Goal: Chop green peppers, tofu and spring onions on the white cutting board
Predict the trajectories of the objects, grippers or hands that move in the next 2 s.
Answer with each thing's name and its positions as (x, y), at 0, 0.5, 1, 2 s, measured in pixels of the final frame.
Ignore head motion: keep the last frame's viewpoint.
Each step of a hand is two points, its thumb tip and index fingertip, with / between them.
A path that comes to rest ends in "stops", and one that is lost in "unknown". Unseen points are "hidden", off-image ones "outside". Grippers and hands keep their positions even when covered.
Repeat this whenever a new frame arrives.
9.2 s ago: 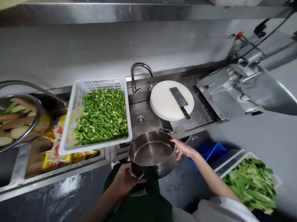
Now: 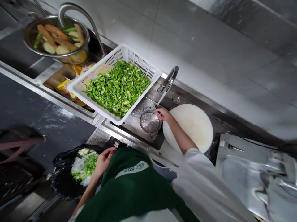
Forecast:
steel cleaver with black handle: (150, 105) (169, 112) (196, 143) (196, 139)
two-handled steel pot: (150, 121) (150, 121) (149, 120) (147, 114)
left hand: (115, 150)/(116, 149) (150, 135)/(150, 134) (157, 134)/(157, 131) (153, 120)/(154, 118)
right hand: (155, 111)/(158, 110) (180, 130)/(180, 129) (195, 165)/(197, 170) (195, 162)/(196, 165)

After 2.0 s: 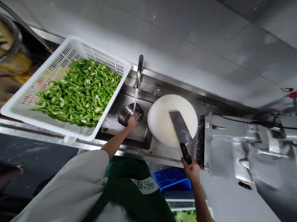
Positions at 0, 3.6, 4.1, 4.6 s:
left hand: (137, 121)/(138, 118) outside unknown

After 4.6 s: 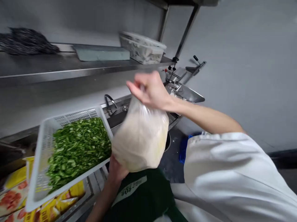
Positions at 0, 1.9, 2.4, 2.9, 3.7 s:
plastic bag of tofu: (141, 136) (176, 113) (181, 112) (182, 111) (183, 110)
left hand: (126, 152)/(136, 154) (178, 109)/(178, 108) (178, 106)/(178, 106) (176, 105)/(177, 106) (178, 104)/(179, 106)
right hand: (126, 82)/(139, 94) (179, 106)/(180, 108) (179, 105)/(179, 106) (179, 105)/(179, 106) (179, 99)/(179, 102)

